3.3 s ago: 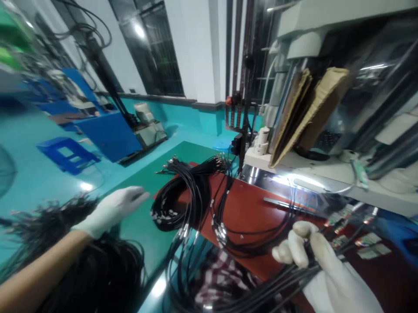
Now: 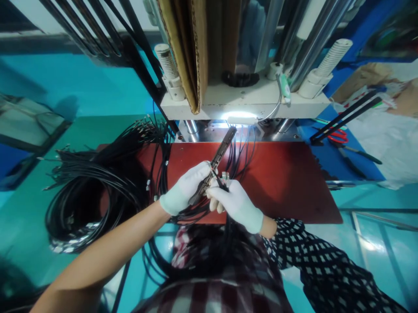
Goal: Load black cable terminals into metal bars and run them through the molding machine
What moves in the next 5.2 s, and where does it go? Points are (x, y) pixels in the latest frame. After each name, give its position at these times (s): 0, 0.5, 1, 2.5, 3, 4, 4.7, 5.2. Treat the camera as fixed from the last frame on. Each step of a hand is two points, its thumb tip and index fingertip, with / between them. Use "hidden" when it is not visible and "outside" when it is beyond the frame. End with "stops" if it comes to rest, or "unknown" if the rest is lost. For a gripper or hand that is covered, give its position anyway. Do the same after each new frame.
bundle of black cables with bare metal terminals: (227, 243) (226, 241) (226, 237) (231, 234) (226, 230) (233, 192) (230, 207) (228, 209)
long slotted metal bar: (214, 165) (214, 165) (213, 165) (208, 161) (212, 159) (186, 150) (211, 158) (213, 159)
left hand: (210, 166)/(212, 178) (211, 170)/(210, 177) (210, 170)/(211, 182) (208, 163)/(209, 175) (210, 161)/(210, 172) (184, 157)/(185, 175) (207, 163)/(208, 174) (209, 165)/(210, 176)
right hand: (209, 189)/(208, 199) (207, 191)/(210, 202) (219, 196)/(221, 188) (226, 176)/(225, 175) (210, 176)/(215, 184) (227, 183)/(231, 179) (215, 174)/(216, 179) (210, 175)/(213, 180)

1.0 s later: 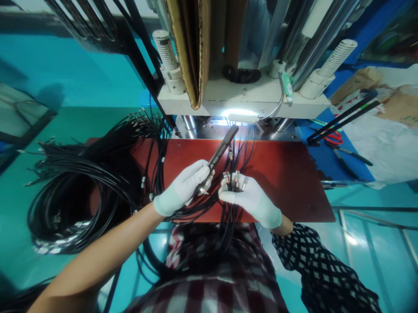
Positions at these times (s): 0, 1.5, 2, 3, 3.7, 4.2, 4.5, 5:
bundle of black cables with bare metal terminals: (226, 237) (231, 233) (225, 229) (233, 191) (230, 206) (227, 208) (228, 206) (221, 200)
long slotted metal bar: (213, 163) (209, 159) (211, 156) (187, 142) (210, 153) (212, 154) (213, 155) (194, 136)
left hand: (210, 168)/(210, 180) (208, 161)/(208, 173) (210, 158)/(209, 170) (183, 154)/(184, 172) (207, 161)/(207, 172) (209, 163)/(209, 175) (209, 168)/(210, 168) (194, 148)/(196, 158)
right hand: (218, 195)/(221, 187) (226, 174)/(224, 174) (209, 174)/(214, 182) (227, 182)/(231, 178) (215, 173)/(215, 177) (209, 173)/(212, 178) (211, 170)/(214, 174) (217, 177)/(222, 182)

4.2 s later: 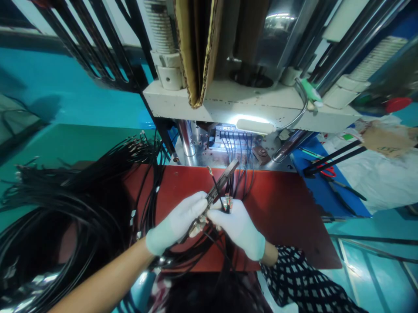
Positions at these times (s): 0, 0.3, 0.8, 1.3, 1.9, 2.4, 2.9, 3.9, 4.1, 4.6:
bundle of black cables with bare metal terminals: (227, 261) (228, 255) (220, 249) (224, 261) (229, 261) (225, 260) (227, 259) (229, 264) (237, 273) (234, 284)
long slotted metal bar: (212, 195) (211, 193) (193, 179) (207, 194) (205, 194) (208, 194) (209, 193) (211, 195) (209, 197) (201, 201)
left hand: (208, 202)/(207, 214) (207, 206)/(207, 203) (194, 187)/(194, 194) (205, 199)/(203, 210) (202, 195)/(203, 207) (208, 202)/(206, 207) (205, 199)/(203, 212) (209, 204)/(207, 211) (206, 204)/(205, 214) (199, 201)/(202, 211)
right hand: (208, 213)/(211, 219) (209, 209)/(213, 213) (216, 217)/(221, 223) (211, 212)/(208, 216) (216, 204)/(214, 207) (212, 200)/(212, 209) (213, 201)/(213, 209) (232, 190)/(225, 192) (288, 192)/(262, 187) (254, 236)/(249, 236)

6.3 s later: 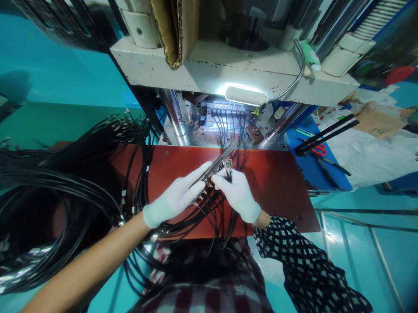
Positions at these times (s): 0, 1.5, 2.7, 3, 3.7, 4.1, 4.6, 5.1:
long slotted metal bar: (206, 175) (206, 174) (206, 170) (207, 173) (206, 172) (198, 168) (208, 173) (207, 174)
left hand: (204, 185)/(209, 163) (202, 185)/(207, 164) (198, 183)/(207, 163) (200, 184)/(212, 166) (196, 184)/(207, 165) (189, 187)/(196, 159) (198, 185)/(211, 165) (201, 187)/(211, 165)
right hand: (213, 176)/(217, 186) (220, 172)/(220, 177) (231, 170)/(231, 177) (225, 172)/(229, 182) (239, 185)/(239, 184) (248, 180)/(244, 174) (228, 166)/(232, 178) (228, 170)/(227, 172)

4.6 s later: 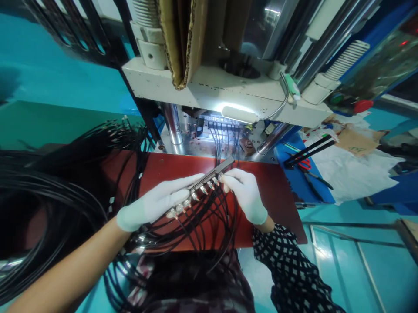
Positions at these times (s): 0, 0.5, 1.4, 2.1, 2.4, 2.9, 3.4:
bundle of black cables with bare metal terminals: (210, 243) (209, 237) (206, 238) (201, 242) (199, 244) (192, 256) (188, 259)
right hand: (221, 176)/(224, 188) (221, 180)/(220, 182) (222, 184)/(221, 187) (206, 195)/(207, 194) (203, 196)/(205, 199) (192, 209)/(194, 213) (189, 212)/(193, 218)

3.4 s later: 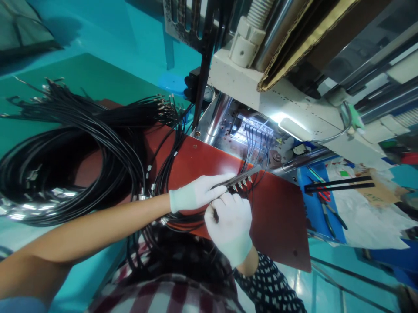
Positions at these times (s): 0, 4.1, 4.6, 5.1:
bundle of black cables with bare metal terminals: (209, 246) (252, 232) (252, 232) (248, 234)
long slotted metal bar: (230, 182) (251, 186) (251, 186) (255, 186)
long slotted metal bar: (259, 127) (249, 158) (253, 166) (253, 166)
right hand: (215, 204)/(217, 210) (252, 164)/(246, 160) (365, 280)/(372, 274) unknown

